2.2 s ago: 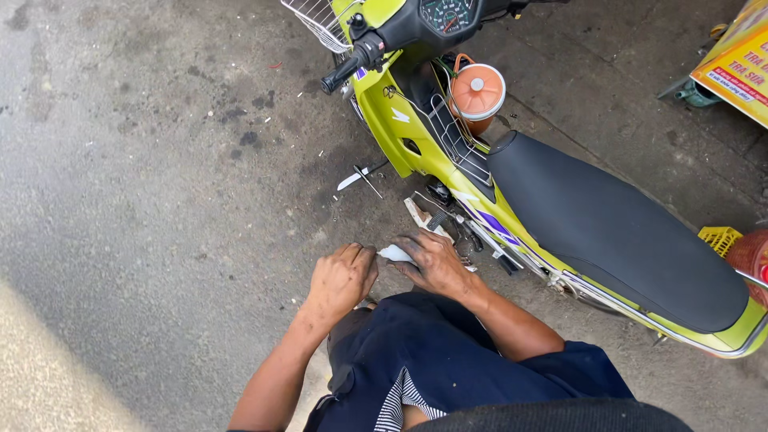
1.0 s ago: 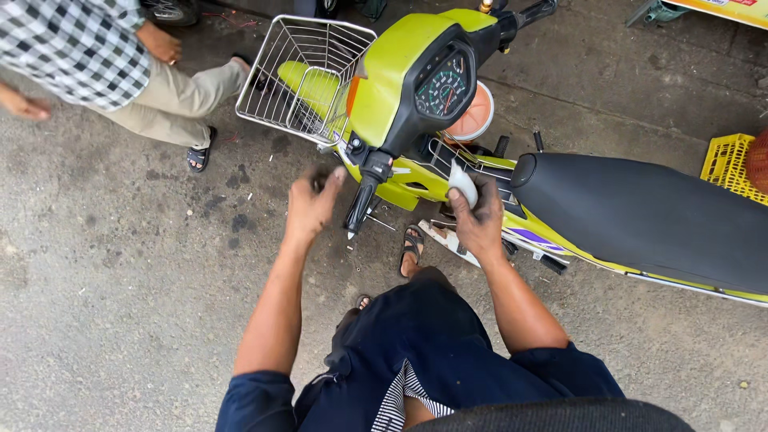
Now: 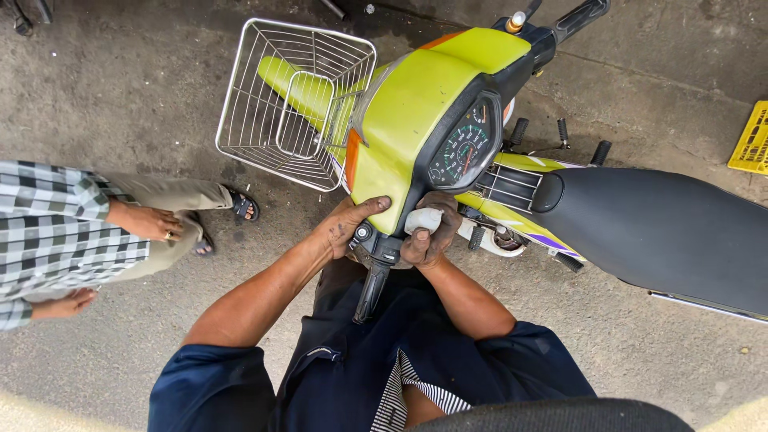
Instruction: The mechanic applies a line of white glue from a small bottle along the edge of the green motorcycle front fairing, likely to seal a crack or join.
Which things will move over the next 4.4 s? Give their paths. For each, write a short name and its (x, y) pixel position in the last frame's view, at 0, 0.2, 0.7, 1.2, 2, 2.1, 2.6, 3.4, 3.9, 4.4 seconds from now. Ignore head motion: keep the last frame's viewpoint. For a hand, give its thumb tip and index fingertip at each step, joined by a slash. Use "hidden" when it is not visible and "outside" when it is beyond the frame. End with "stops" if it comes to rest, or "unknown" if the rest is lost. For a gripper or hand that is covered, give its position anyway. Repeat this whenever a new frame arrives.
small white glue bottle: (422, 221) (426, 218) (442, 242) (430, 245) (430, 239) (430, 238) (438, 236) (435, 217) (430, 232) (425, 244)
right hand: (422, 237)/(425, 219) (426, 230)/(429, 218) (438, 253)/(445, 235) (425, 252)/(431, 237) (424, 241)/(432, 229) (423, 241)/(431, 230) (425, 240)/(437, 227) (423, 220)/(440, 211) (418, 235)/(434, 228) (415, 247)/(430, 242)

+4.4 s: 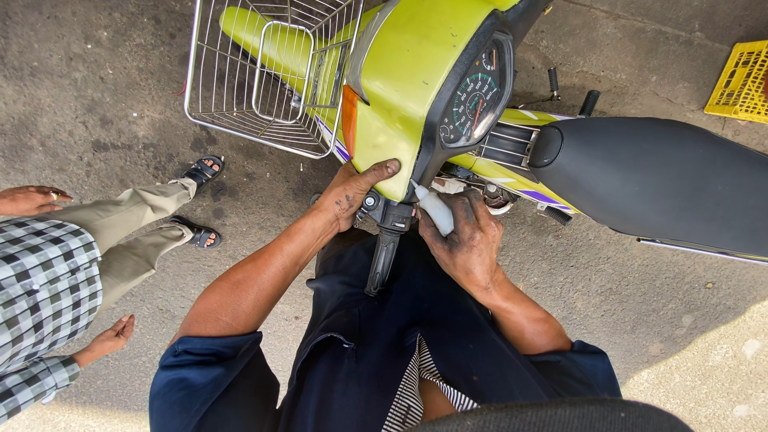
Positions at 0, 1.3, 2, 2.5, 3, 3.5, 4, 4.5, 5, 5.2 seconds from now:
small white glue bottle: (434, 209) (455, 169) (451, 168) (468, 149) (451, 168) (461, 161) (462, 140) (455, 152) stops
right hand: (423, 213)/(439, 207) (443, 179)/(459, 162) (440, 176)/(454, 160) (456, 158)/(472, 141) (437, 175)/(454, 162) (448, 169)/(461, 156) (447, 149)/(462, 133) (441, 160)/(458, 146) stops

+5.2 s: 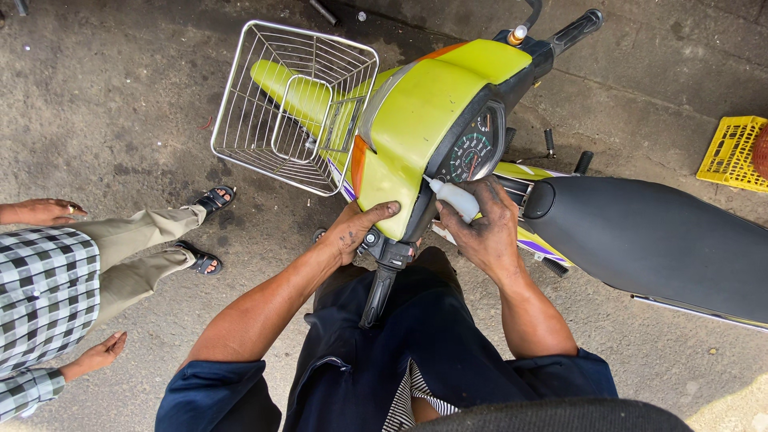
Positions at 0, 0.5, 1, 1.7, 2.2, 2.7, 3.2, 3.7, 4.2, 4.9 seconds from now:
small white glue bottle: (455, 198) (463, 182) (470, 169) (473, 161) (484, 142) (485, 139) (489, 131) (490, 130) (492, 126) (495, 120)
right hand: (439, 205)/(454, 190) (449, 190)/(464, 176) (458, 177)/(470, 165) (459, 175)/(473, 162) (469, 163)/(482, 146) (470, 157)/(480, 141) (474, 150)/(482, 134) (478, 147)/(487, 131) (478, 144)/(487, 129) (480, 138)/(489, 123)

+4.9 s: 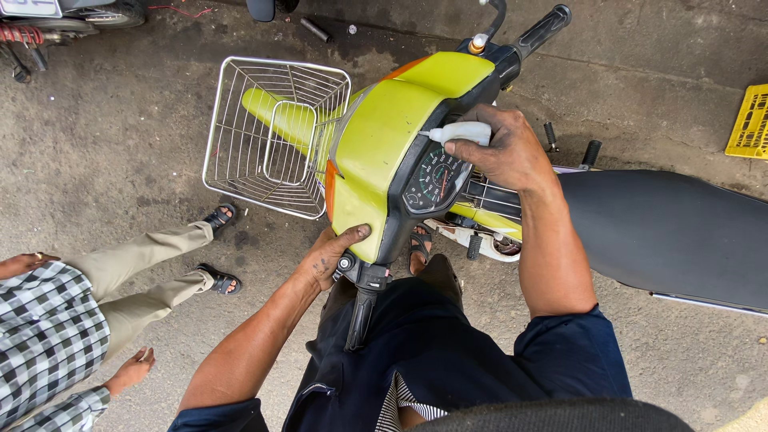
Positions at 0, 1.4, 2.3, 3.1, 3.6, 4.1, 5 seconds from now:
small white glue bottle: (462, 134) (469, 123) (475, 113) (477, 109) (462, 129) (477, 112) (475, 112)
right hand: (449, 154)/(457, 137) (454, 147)/(462, 127) (461, 136)/(470, 117) (463, 131)/(473, 112) (449, 141)/(460, 122) (459, 130)/(472, 114) (461, 130)/(472, 113)

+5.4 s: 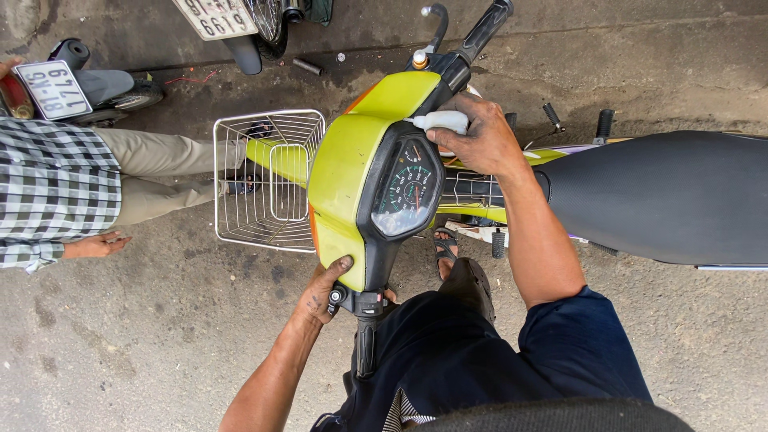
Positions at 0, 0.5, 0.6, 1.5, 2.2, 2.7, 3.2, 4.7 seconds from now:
small white glue bottle: (442, 121) (445, 119) (446, 119) (454, 112) (468, 94) (466, 94) (456, 107) (428, 133)
right hand: (430, 141)/(438, 123) (435, 138)/(442, 120) (435, 138)/(443, 119) (444, 131)/(451, 114) (458, 112)/(469, 98) (457, 111)/(469, 96) (448, 124)/(458, 109) (418, 148)/(425, 132)

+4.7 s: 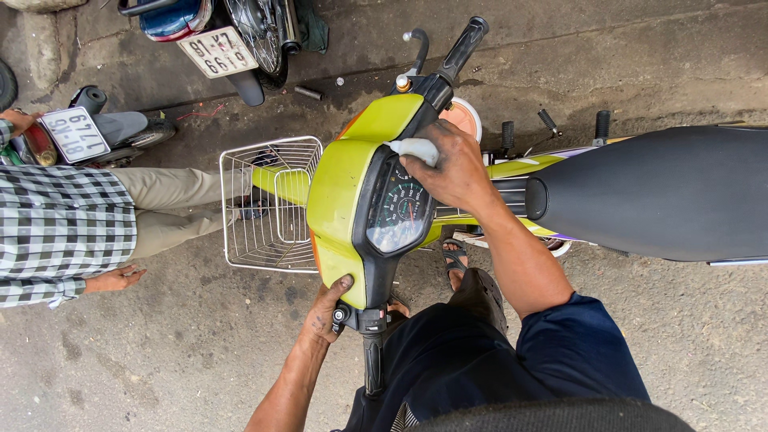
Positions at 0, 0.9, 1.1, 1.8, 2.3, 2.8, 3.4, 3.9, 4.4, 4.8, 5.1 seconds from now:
small white glue bottle: (415, 150) (417, 151) (417, 148) (435, 138) (444, 119) (455, 105) (415, 149) (408, 144) (418, 138) (427, 135) (448, 127)
right hand: (407, 164)/(413, 149) (405, 164)/(410, 145) (408, 163)/(412, 143) (424, 156)/(432, 139) (437, 136)/(443, 123) (446, 122)/(455, 106) (408, 169)/(414, 147) (406, 167)/(410, 147) (412, 160)/(417, 141) (418, 155)/(423, 138) (436, 145)/(443, 131)

